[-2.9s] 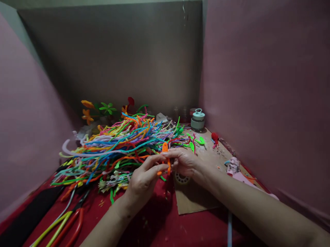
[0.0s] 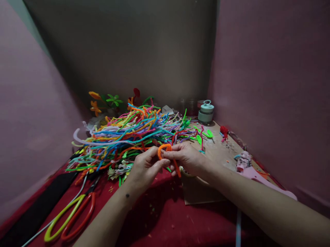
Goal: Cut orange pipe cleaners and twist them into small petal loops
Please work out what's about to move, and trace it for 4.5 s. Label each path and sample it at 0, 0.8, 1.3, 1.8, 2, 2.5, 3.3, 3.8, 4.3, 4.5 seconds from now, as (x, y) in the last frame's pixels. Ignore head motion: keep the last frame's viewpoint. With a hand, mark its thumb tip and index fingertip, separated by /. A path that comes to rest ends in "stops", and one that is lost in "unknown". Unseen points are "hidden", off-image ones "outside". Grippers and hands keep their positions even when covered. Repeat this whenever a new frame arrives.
orange pipe cleaner: (167, 149) (169, 150) (170, 149) (169, 148) (169, 148) (172, 154) (162, 144) (165, 145) stops
left hand: (168, 160)/(168, 159) (167, 165)/(169, 146) (166, 172)/(170, 166) (167, 156)/(169, 152) (167, 156)/(168, 155) (170, 157)/(169, 156) (161, 149)/(159, 151) (166, 154)/(165, 154) stops
right hand: (164, 154)/(164, 161) (167, 152)/(167, 156) (169, 150)/(167, 153) (168, 150)/(168, 155) (168, 151)/(170, 156) (169, 143)/(167, 151) (164, 158)/(164, 156) (165, 150)/(166, 150) (164, 154)/(166, 154) (165, 151)/(166, 150)

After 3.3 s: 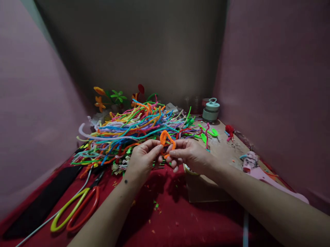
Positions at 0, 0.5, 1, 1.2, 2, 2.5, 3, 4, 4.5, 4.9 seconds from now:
orange pipe cleaner: (167, 141) (170, 141) (170, 142) (171, 142) (171, 143) (170, 143) (168, 143) (172, 153) (173, 151) (173, 150)
left hand: (166, 146)/(164, 148) (170, 150)/(169, 150) (170, 150)/(170, 148) (170, 151)/(171, 149) (172, 153)/(172, 150) (171, 152)/(170, 149) (172, 152)/(171, 148) (171, 158)/(169, 162) (168, 158)/(165, 163) (167, 152)/(166, 147)
right hand: (169, 154)/(169, 152) (171, 146)/(171, 146) (170, 150)/(171, 150) (171, 147)/(171, 147) (171, 150)/(170, 151) (169, 150)/(168, 150) (172, 144)/(171, 149) (172, 147)/(174, 152) (173, 145)/(175, 148) (171, 143)/(177, 147)

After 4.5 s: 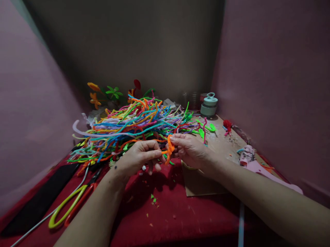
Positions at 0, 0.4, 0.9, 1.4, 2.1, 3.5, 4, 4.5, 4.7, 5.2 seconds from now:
orange pipe cleaner: (170, 147) (170, 146) (167, 142) (165, 144) (163, 148) (164, 149) (167, 143) (166, 143) (164, 144) (163, 147)
left hand: (164, 153)/(161, 158) (163, 147)/(163, 142) (166, 145)/(166, 149) (165, 144)/(163, 152) (163, 146)/(165, 142) (168, 150)/(165, 151) (170, 158)/(169, 150) (169, 153)/(168, 149) (167, 152)/(167, 149) (165, 148)/(167, 149)
right hand: (169, 140)/(171, 143) (167, 138)/(173, 143) (165, 149)/(167, 145) (163, 149)/(165, 152) (163, 155)/(168, 160) (163, 159)/(168, 163) (164, 151)/(168, 155) (165, 150)/(168, 156) (167, 148)/(167, 153) (166, 153)/(168, 158)

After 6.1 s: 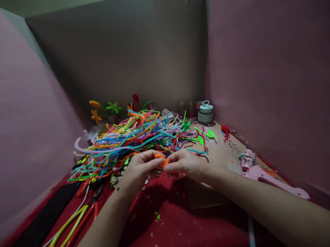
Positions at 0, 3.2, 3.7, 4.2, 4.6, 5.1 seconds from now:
orange pipe cleaner: (163, 160) (179, 127) (177, 134) (167, 146) (163, 155) (165, 155)
pink hot glue gun: (263, 174) hidden (237, 156) stops
right hand: (163, 171)/(167, 174) (181, 130)/(171, 131) (178, 138)/(170, 140) (166, 149)/(169, 155) (163, 162)/(168, 166) (166, 165)/(171, 167)

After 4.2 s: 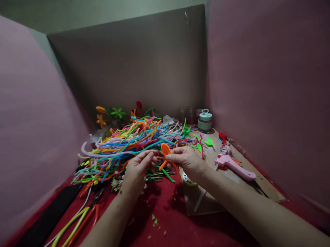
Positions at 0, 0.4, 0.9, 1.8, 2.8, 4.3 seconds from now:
orange pipe cleaner: (166, 153) (163, 161) (164, 162) (161, 167) (163, 168) (164, 165)
left hand: (155, 155)/(159, 154) (161, 163)/(161, 163) (164, 163)/(161, 165) (160, 160)/(161, 163) (162, 163)/(161, 165) (164, 165)/(162, 167)
right hand: (165, 157)/(168, 162) (162, 168)/(166, 172) (165, 171)/(169, 173) (162, 172)/(164, 177) (163, 174)/(166, 178) (163, 173)/(168, 174)

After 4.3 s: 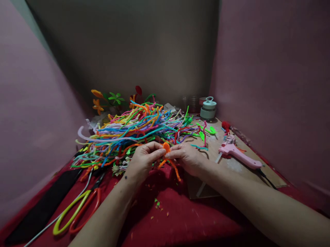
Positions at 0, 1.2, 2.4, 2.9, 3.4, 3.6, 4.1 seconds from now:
orange pipe cleaner: (167, 150) (170, 148) (177, 138) (174, 141) (171, 144) (170, 146) (173, 147)
left hand: (167, 150)/(165, 153) (166, 155)/(165, 159) (179, 159)/(176, 157) (173, 154)/(169, 158) (167, 147)/(167, 146) (166, 148)/(165, 151) (170, 157)/(170, 160)
right hand: (166, 158)/(170, 159) (167, 153)/(171, 156) (172, 139)/(175, 142) (170, 145)/(173, 145) (169, 148)/(170, 147) (167, 152)/(169, 153) (169, 153)/(171, 156)

